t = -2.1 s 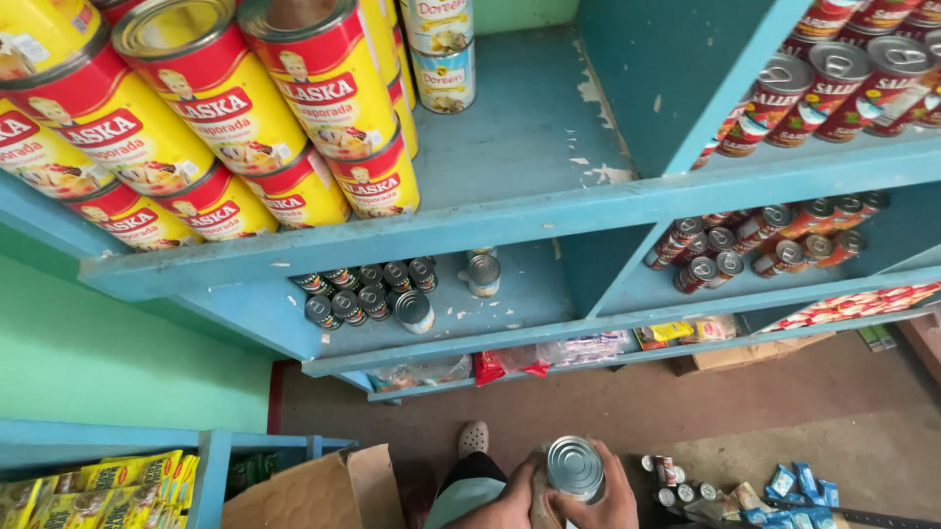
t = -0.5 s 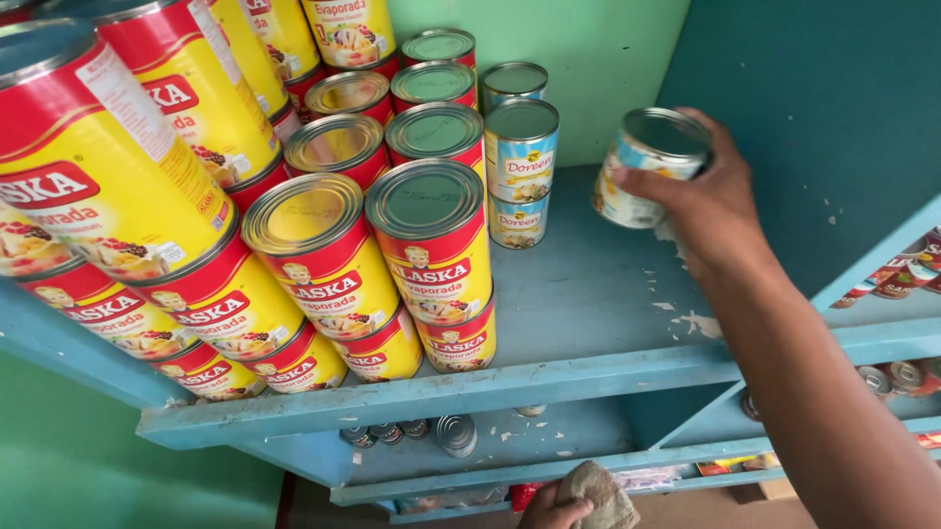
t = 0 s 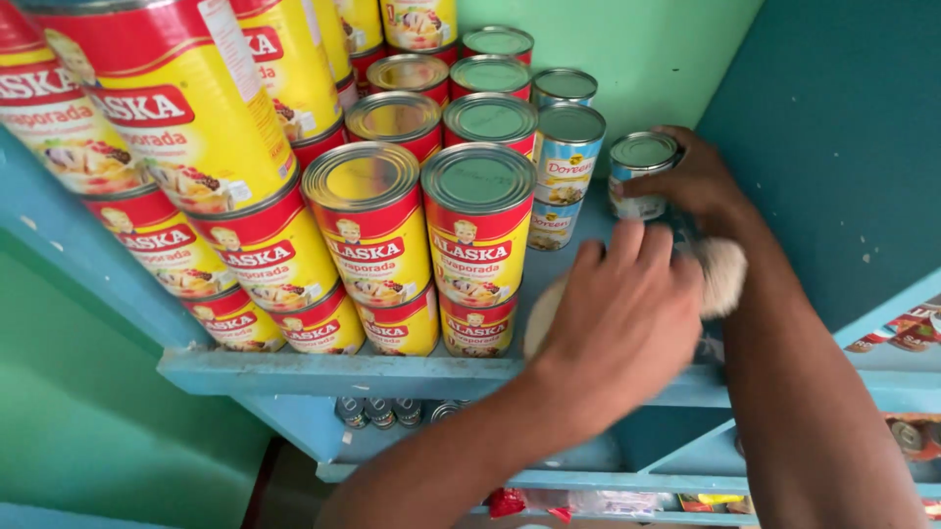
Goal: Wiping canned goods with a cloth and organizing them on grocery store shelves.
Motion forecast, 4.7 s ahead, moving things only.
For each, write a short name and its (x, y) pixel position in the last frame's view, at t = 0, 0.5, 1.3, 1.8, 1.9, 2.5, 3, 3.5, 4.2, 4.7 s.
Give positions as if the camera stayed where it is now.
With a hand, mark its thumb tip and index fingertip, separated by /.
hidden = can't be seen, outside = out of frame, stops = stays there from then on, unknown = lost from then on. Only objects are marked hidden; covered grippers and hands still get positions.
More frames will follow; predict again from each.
beige cloth: (691, 282) (593, 283) (582, 282) (576, 280) (574, 281) (583, 286) (917, 441) (565, 524) (521, 482) (497, 459)
blue and white Doreen can: (641, 175) (613, 176) (609, 168) (607, 169) (603, 173) (624, 175) stops
left hand: (686, 296)/(674, 286) (661, 256)/(646, 249) (660, 246)/(638, 232) (660, 248)/(634, 232) (651, 236)/(638, 248) (669, 271)/(650, 256) (867, 471)/(873, 432) (569, 497)/(575, 478) (507, 440)/(499, 428) (502, 461)/(487, 437)
right hand: (621, 197)/(647, 137) (597, 192)/(626, 141) (603, 178)/(622, 150) (591, 194)/(619, 149) (591, 196)/(618, 152) (653, 174)/(693, 113) (847, 451)/(861, 419) outside/(576, 474) outside/(542, 528) outside/(561, 490)

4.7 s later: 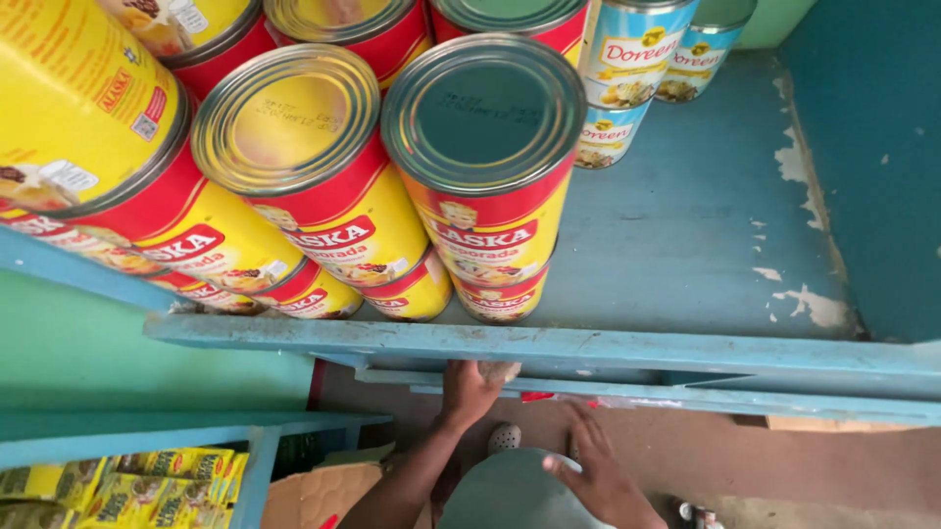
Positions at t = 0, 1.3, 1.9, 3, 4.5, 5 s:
beige cloth: (500, 372) (661, 444) (587, 453) (584, 438) (576, 432) (595, 443)
blue and white Doreen can: hidden (699, 458) (638, 470) hidden (594, 479) (622, 458)
left hand: (504, 374)/(491, 350) (678, 452)/(655, 406) (592, 423)/(593, 408) (603, 457)/(601, 415) (563, 389)/(586, 364) (575, 421)/(586, 369)
right hand: (547, 460)/(563, 407) (654, 411)/(651, 382) (670, 484)/(620, 427) (631, 420)/(592, 412) (622, 411)/(598, 389) (655, 394)/(629, 366)

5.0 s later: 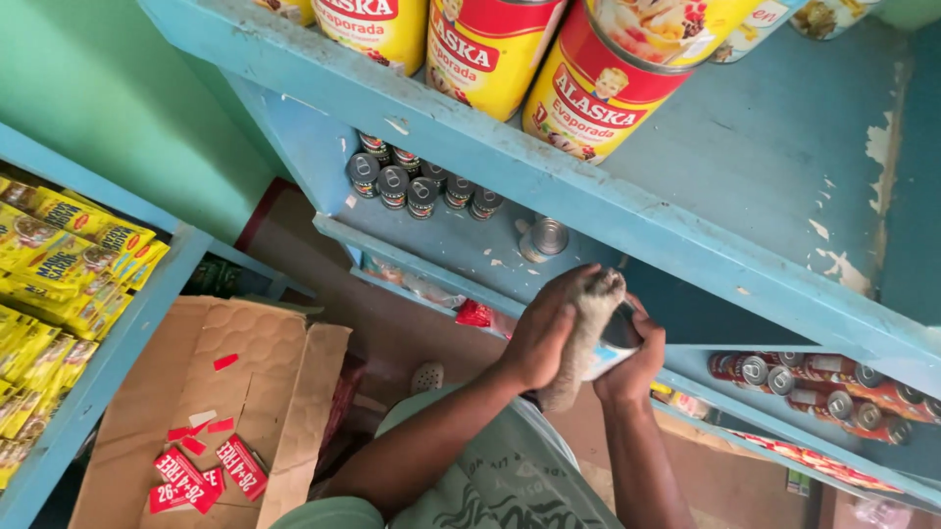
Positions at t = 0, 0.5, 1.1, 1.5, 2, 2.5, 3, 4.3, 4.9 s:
beige cloth: (582, 332) (530, 331) (553, 316) (575, 336) (602, 320) (601, 343) (609, 325) (579, 334) (549, 337)
blue and white Doreen can: (613, 341) (564, 328) (581, 338) (620, 336) (613, 346) (618, 325) (622, 346) (610, 348) (583, 334)
left hand: (573, 305)/(594, 266) (524, 290)/(548, 281) (553, 278)/(577, 267) (588, 337)/(580, 287) (613, 332)/(601, 313) (602, 358)/(594, 336) (617, 340)/(600, 319) (582, 284)/(604, 282) (560, 302)/(554, 275)
right hand: (638, 317)/(620, 289) (631, 312)/(600, 305) (628, 339)/(588, 299) (675, 340)/(607, 303) (649, 339)/(608, 325) (667, 338)/(616, 300) (663, 338)/(611, 313) (657, 344)/(632, 316) (628, 318)/(597, 288)

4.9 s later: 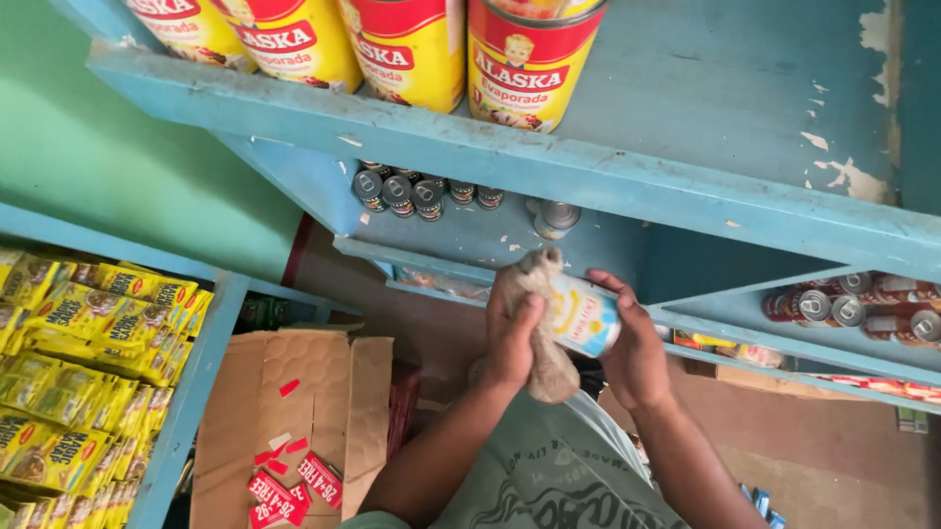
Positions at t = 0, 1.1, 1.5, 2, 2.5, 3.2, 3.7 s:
beige cloth: (541, 323) (609, 328) (608, 363) (782, 158) (704, 214) (685, 201) (679, 201)
blue and white Doreen can: (582, 316) (659, 341) (681, 354) outside outside outside outside
left hand: (547, 287)/(541, 261) (616, 347)/(610, 313) (622, 395)/(613, 337) (782, 169)/(768, 126) (830, 178)/(763, 138) (786, 161)/(722, 157) (775, 157)/(715, 155)
right hand: (624, 295)/(593, 267) (703, 323)/(669, 298) (714, 408)/(698, 285) outside outside outside outside

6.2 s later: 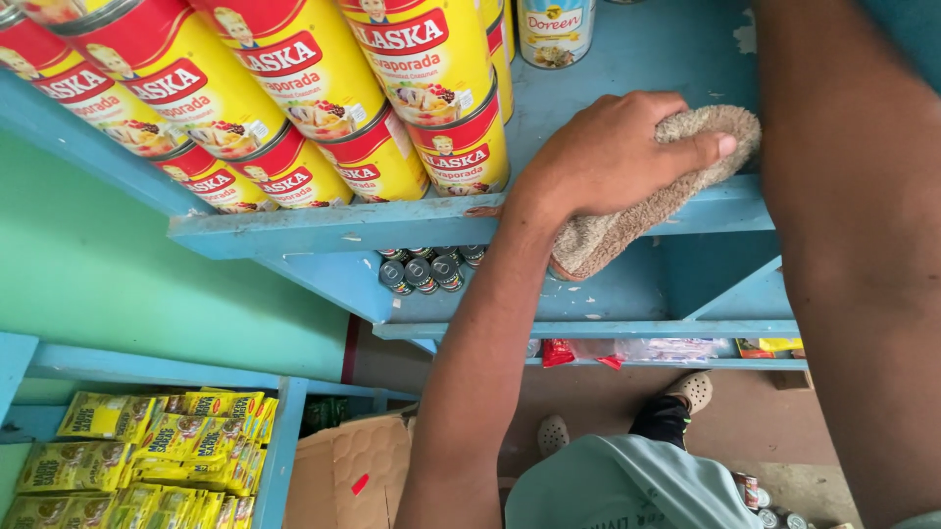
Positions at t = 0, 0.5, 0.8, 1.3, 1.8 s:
beige cloth: (654, 198) (651, 197) (675, 189) (707, 190) (845, 156)
left hand: (728, 139)/(681, 133) (730, 142)/(676, 162) (749, 141)/(707, 123) (737, 191)/(721, 132) (826, 217)/(863, 153)

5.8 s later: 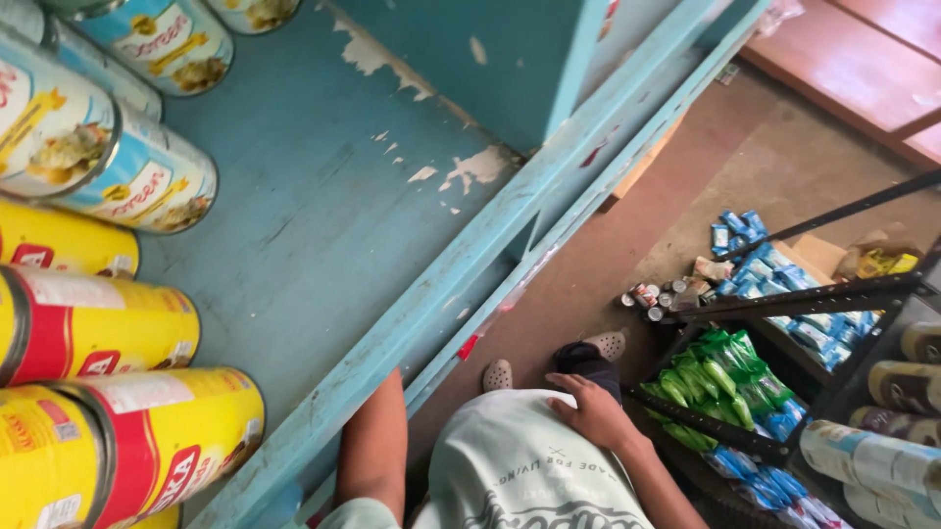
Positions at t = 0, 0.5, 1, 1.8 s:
right hand: (553, 404)/(549, 378) (549, 409)/(549, 382) (563, 380)/(557, 358) (606, 394)/(588, 393)

